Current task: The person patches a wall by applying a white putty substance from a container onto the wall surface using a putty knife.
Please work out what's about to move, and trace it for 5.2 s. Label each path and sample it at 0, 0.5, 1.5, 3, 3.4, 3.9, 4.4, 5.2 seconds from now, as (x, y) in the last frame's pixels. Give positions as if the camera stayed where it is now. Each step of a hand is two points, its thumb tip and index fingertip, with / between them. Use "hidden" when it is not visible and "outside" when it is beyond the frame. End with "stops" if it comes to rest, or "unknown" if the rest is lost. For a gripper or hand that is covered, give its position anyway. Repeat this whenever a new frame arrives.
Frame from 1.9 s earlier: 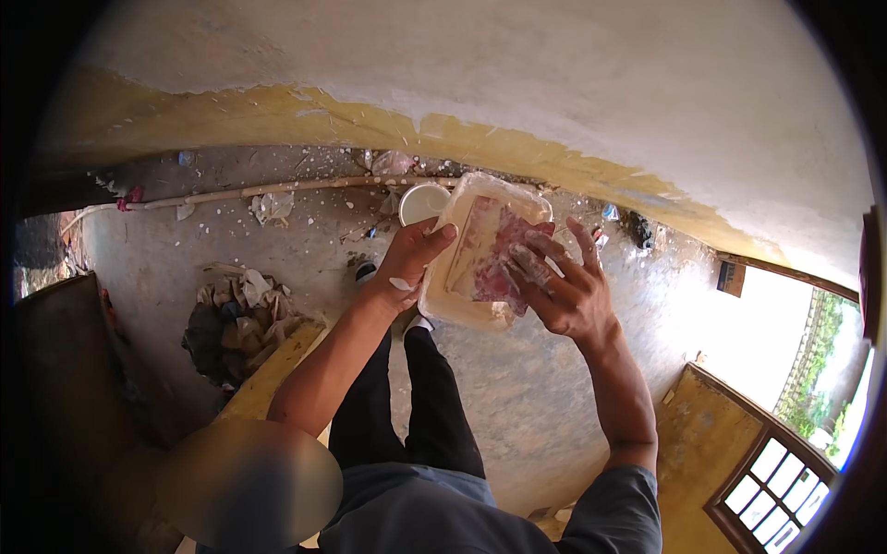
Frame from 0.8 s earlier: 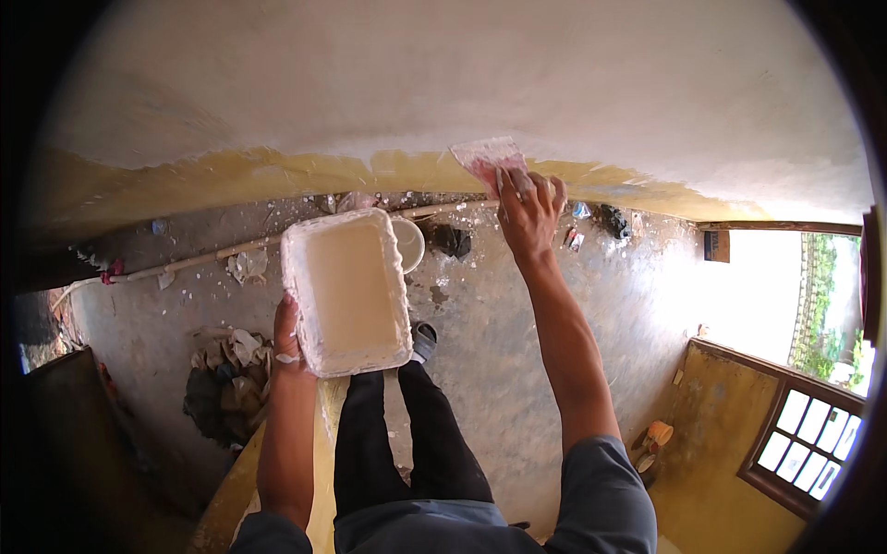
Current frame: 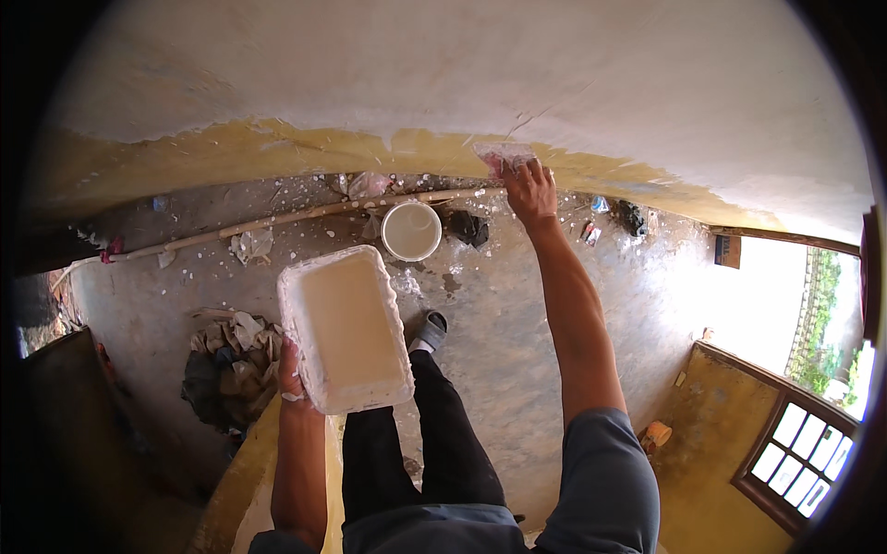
white rectangular putty container: (346, 331) (352, 335) (345, 346) (416, 358) (425, 355) (419, 359) (427, 357) (418, 365)
red plastic putty knife: (504, 161) (527, 128) (481, 152) (544, 151) (687, 76) (568, 131) (548, 176) (647, 74)
left hand: (281, 342)/(312, 306) (289, 346)/(318, 313) (287, 347)/(320, 323) (361, 365)/(389, 330) (371, 361)/(394, 327) (367, 371)/(386, 336) (376, 365)/(395, 331) (367, 371)/(392, 339)
right hand: (514, 177)/(504, 161) (548, 147)/(538, 129) (501, 162)/(490, 152) (565, 158)/(555, 148) (703, 112)/(710, 114) (589, 147)/(578, 138) (570, 181)/(562, 177) (663, 109)/(659, 104)

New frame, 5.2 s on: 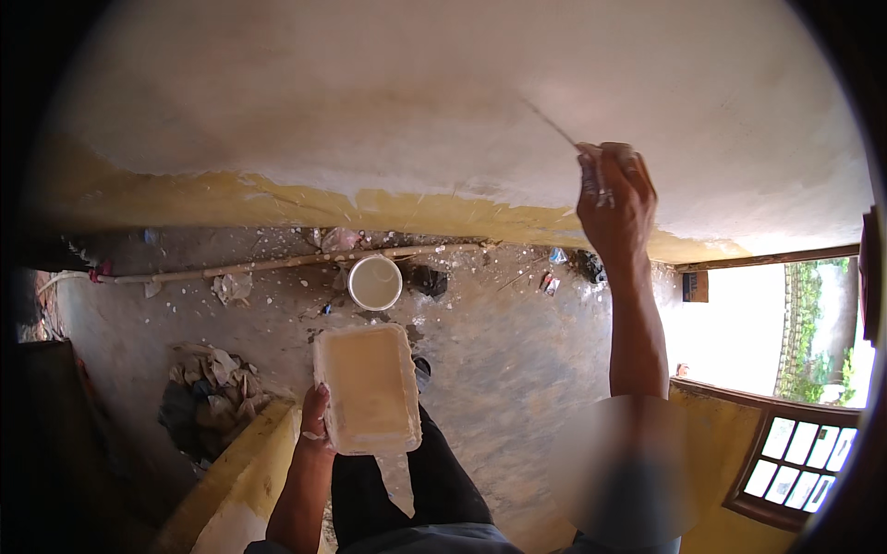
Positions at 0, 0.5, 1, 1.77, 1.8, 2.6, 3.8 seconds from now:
white rectangular putty container: (367, 389) (361, 359) (373, 318) (348, 294) (342, 292) (310, 353) (355, 375)
red plastic putty knife: (557, 129) (608, 152) (384, 331) (439, 267) (442, 260) (457, 206) (437, 189)
left hand: (321, 387)/(347, 366) (315, 355)/(343, 338) (339, 302)/(362, 299) (300, 280)/(323, 279) (294, 279)/(317, 278) (260, 352)/(284, 334) (308, 373)/(329, 355)
right hand: (572, 158)/(570, 154) (607, 213)/(611, 192) (415, 347)/(399, 338) (447, 301)/(433, 286) (449, 293)/(435, 275) (466, 229)/(455, 212) (455, 201)/(449, 189)

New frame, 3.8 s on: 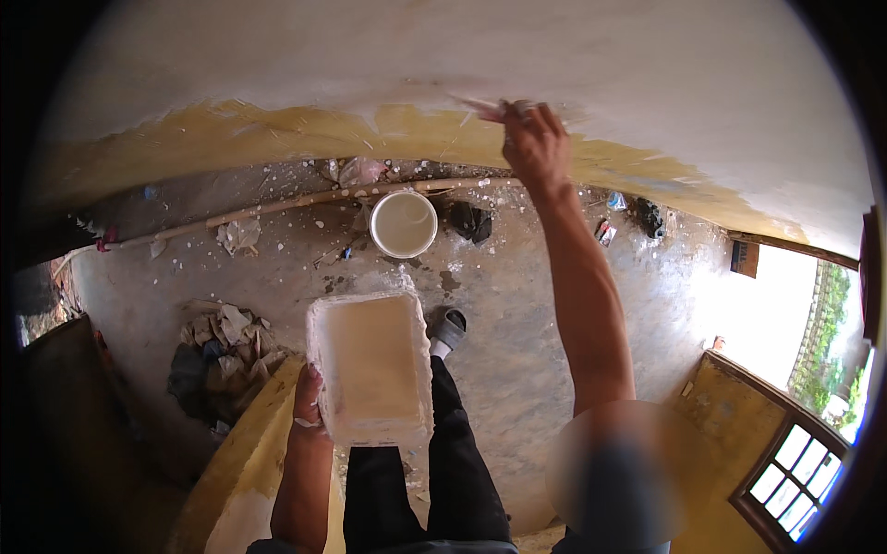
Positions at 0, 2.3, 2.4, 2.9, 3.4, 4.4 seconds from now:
white rectangular putty container: (370, 368) (375, 379) (379, 375) (391, 368) (404, 369) (363, 376)
red plastic putty knife: (484, 108) (530, 146) (538, 145) (546, 128) (544, 144) (450, 101)
left hand: (306, 375)/(335, 339) (317, 380)/(348, 346) (323, 374)/(349, 339) (334, 369)/(362, 336) (349, 368)/(377, 334) (312, 381)/(334, 346)
right hand: (509, 126)/(501, 108) (545, 167)/(540, 156) (548, 165)/(542, 156) (568, 140)/(563, 128) (561, 163)/(557, 151) (472, 105)/(471, 96)

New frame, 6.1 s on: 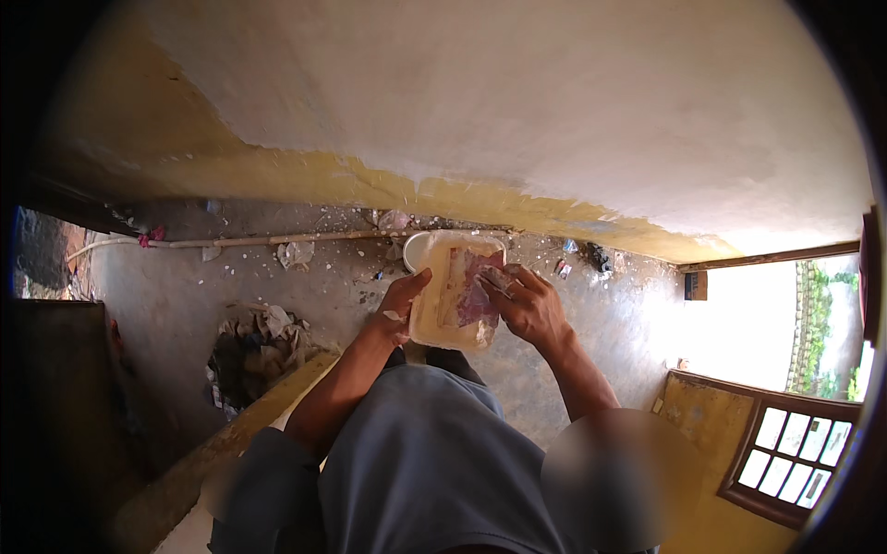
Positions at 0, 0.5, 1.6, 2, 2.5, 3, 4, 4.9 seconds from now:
white rectangular putty container: (455, 289) (475, 284) (403, 248) (396, 264) (402, 270) (404, 255) (407, 227) (405, 218)
red plastic putty knife: (473, 287) (488, 283) (558, 113) (583, 103) (582, 119) (557, 151) (581, 146) (553, 135)
left hand: (426, 271)/(452, 272) (448, 262)/(467, 269) (356, 247)/(374, 229) (350, 268)/(367, 248) (358, 276)/(373, 254) unknown
right hand: (499, 298)/(482, 278) (507, 293)/(492, 274) (576, 131)/(573, 120) (605, 123)/(600, 113) (602, 133)/(599, 123) (574, 160)/(571, 154) (602, 155)/(596, 152) (574, 146)/(567, 140)

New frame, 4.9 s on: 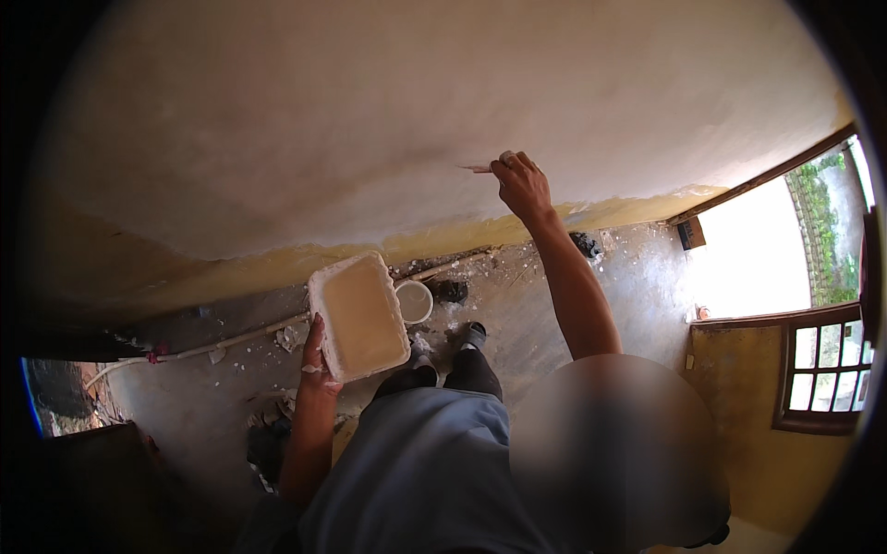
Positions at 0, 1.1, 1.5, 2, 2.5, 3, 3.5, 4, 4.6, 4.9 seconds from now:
white rectangular putty container: (359, 316) (342, 322) (351, 321) (357, 323) (359, 324) (361, 324) (362, 324) (380, 323) (402, 314) (418, 292)
red plastic putty knife: (480, 169) (587, 129) (613, 137) (589, 148) (588, 163) (583, 173) (594, 177) (639, 137) (421, 131) (525, 146)
right hand: (505, 173)/(496, 169) (592, 144)/(582, 138) (620, 147)/(614, 140) (599, 162)/(598, 155) (593, 174)/(592, 169) (588, 185)/(587, 181) (595, 187)/(594, 184) (639, 156)/(641, 148) (449, 139)/(444, 129) (547, 158)/(543, 148)

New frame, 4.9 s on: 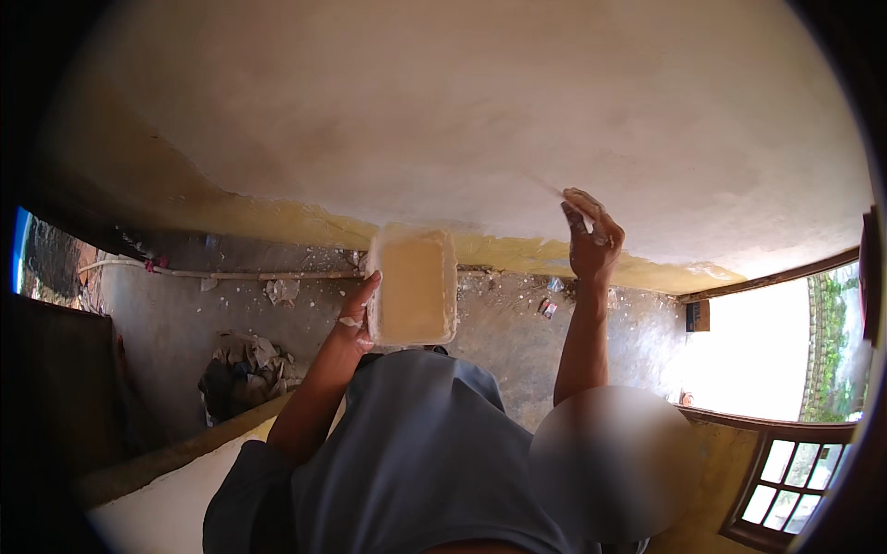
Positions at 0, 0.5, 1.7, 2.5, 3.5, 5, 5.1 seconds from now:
white rectangular putty container: (412, 288) (414, 275) (366, 216) (331, 271) (338, 282) (381, 291) (383, 291)
red plastic putty knife: (550, 188) (427, 274) (481, 154) (451, 154) (530, 127) (391, 287) (392, 287)
left hand: (374, 271)/(399, 267) (386, 252)/(415, 257) (317, 200)/(347, 196) (287, 261)/(314, 249) (293, 274)/(321, 261) (344, 266)/(384, 266) (346, 266)/(385, 266)
right hand: (567, 205)/(566, 195) (453, 290)/(435, 283) (501, 182)/(487, 157) (477, 167)/(467, 151) (559, 140)/(558, 134) (415, 303)/(394, 293) (416, 303)/(395, 292)

